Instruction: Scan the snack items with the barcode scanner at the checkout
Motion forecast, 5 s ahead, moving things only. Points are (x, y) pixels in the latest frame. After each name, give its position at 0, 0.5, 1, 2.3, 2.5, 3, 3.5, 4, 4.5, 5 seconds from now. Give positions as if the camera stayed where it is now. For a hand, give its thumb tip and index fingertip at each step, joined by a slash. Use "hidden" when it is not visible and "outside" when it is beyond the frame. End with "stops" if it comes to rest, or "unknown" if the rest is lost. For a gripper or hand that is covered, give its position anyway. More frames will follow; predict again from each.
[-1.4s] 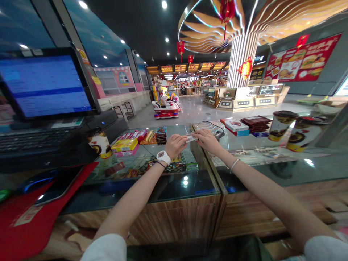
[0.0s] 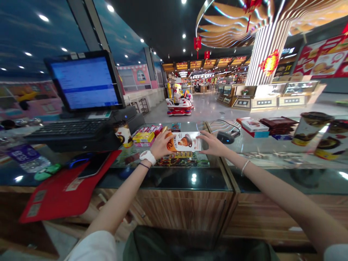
white and orange snack box: (184, 141) (173, 151) (170, 149) (168, 143) (167, 143) (165, 139) stops
left hand: (175, 154)/(176, 136) (165, 161)/(164, 147) (163, 157)/(166, 151) (166, 153)/(164, 145) (166, 153)/(163, 145) (164, 151)/(162, 141) (194, 148)/(193, 138) (234, 144)/(235, 134) (252, 136)/(254, 126) (247, 130)/(246, 117)
right hand: (200, 152)/(196, 139) (186, 156)/(183, 146) (184, 157)/(180, 150) (178, 154)/(176, 144) (178, 154)/(176, 145) (178, 154)/(176, 143) (203, 147)/(198, 136) (244, 139)/(242, 129) (258, 133)/(256, 122) (261, 130)/(258, 119)

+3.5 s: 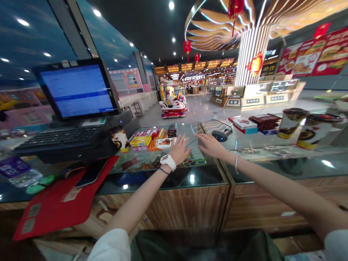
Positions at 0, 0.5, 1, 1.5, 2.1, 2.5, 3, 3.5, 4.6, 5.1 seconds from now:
white and orange snack box: (243, 123) (243, 123) (243, 123) (243, 123) (243, 115) (246, 113) (233, 112) (201, 120) (198, 130) (197, 130)
left hand: (191, 148)/(190, 139) (227, 142)/(228, 132) (244, 133)/(244, 124) (239, 128)/(237, 116) (239, 125)/(241, 124) (240, 122)/(244, 120) (226, 125)/(230, 120) (196, 131)/(199, 127) (193, 134)/(193, 130) (191, 133)/(191, 129)
right hand: (199, 146)/(194, 136) (236, 137)/(233, 127) (248, 130)/(246, 120) (251, 127)/(247, 117) (250, 125)/(247, 123) (252, 123)/(249, 120) (240, 122)/(236, 120) (208, 128)/(204, 125) (203, 133)/(199, 126) (230, 133)/(220, 125)

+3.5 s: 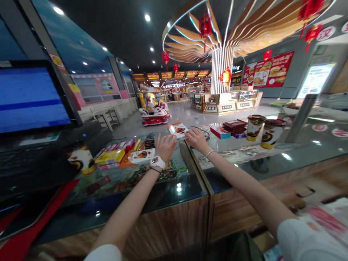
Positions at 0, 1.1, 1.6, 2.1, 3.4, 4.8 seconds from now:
black barcode scanner: (201, 141) (201, 141) (199, 144) (199, 144) (185, 148) (185, 148)
white and orange snack box: (178, 130) (175, 142) (176, 141) (176, 142) (170, 143) (170, 143)
left hand: (175, 142)/(178, 137) (172, 145)/(172, 140) (170, 144)/(170, 140) (170, 146)/(171, 141) (168, 146)/(169, 143) (167, 147)/(168, 144)
right hand: (187, 138)/(183, 135) (182, 143)/(178, 136) (209, 141)/(199, 133) (206, 145)/(198, 139) (192, 153)/(190, 150) (192, 154)/(189, 146)

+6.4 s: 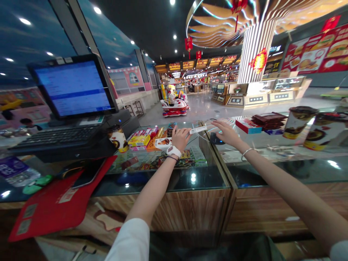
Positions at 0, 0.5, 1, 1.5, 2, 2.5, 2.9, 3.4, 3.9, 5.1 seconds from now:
white and orange snack box: (197, 130) (190, 133) (168, 136) (160, 144) (164, 142) (164, 144) (164, 142) (164, 142) (164, 142) (162, 136)
left hand: (191, 134)/(192, 130) (189, 135)/(190, 131) (160, 141)/(161, 133) (147, 145)/(148, 139) (153, 150)/(154, 145) (153, 152)/(155, 149) (151, 150)/(154, 148) (152, 150)/(153, 147) (153, 148)/(154, 143) (235, 140)/(238, 132)
right hand: (218, 133)/(210, 124) (197, 134)/(191, 130) (181, 136)/(174, 133) (174, 142)/(169, 137) (175, 145)/(172, 144) (177, 150)/(172, 148) (178, 151)/(171, 147) (178, 152)/(172, 148) (178, 152)/(171, 146) (244, 137)/(242, 126)

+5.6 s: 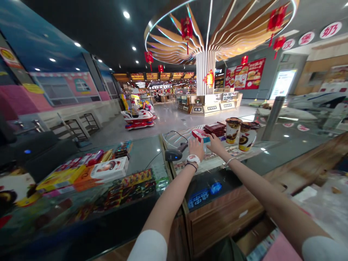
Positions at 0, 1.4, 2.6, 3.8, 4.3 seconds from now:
red snack box: (201, 135) (199, 141) (198, 140) (148, 152) (152, 153)
red and blue snack box: (203, 139) (201, 147) stops
left hand: (202, 150)/(202, 139) (201, 156)/(200, 145) (193, 155)/(199, 144) (146, 161)/(148, 149) (147, 164)/(151, 151)
right hand: (208, 145)/(207, 134) (210, 154)/(205, 143) (202, 152)/(206, 146) (158, 158)/(153, 149) (161, 160)/(158, 152)

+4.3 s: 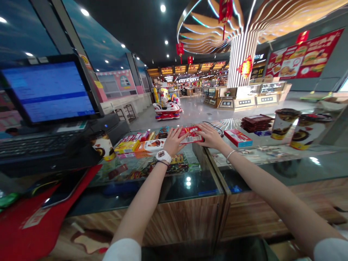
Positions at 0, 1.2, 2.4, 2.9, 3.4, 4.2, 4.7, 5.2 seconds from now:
black barcode scanner: hidden (212, 142) (198, 137) (197, 138) (197, 139) (211, 139) (215, 142) (211, 146)
red snack box: (190, 135) (187, 134) (178, 131) (178, 131) (179, 131) (182, 132) (182, 133) (184, 134)
left hand: (185, 144)/(189, 134) (184, 143)/(186, 134) (179, 139)/(177, 131) (179, 139)/(177, 131) (179, 139)/(177, 131) (182, 140)/(180, 132) stops
right hand: (197, 142)/(194, 135) (220, 142)/(209, 138) (204, 145)/(202, 139) (203, 145)/(202, 141) (202, 146)/(202, 141) (216, 142)/(208, 138) (222, 142)/(211, 140) (198, 140)/(195, 125)

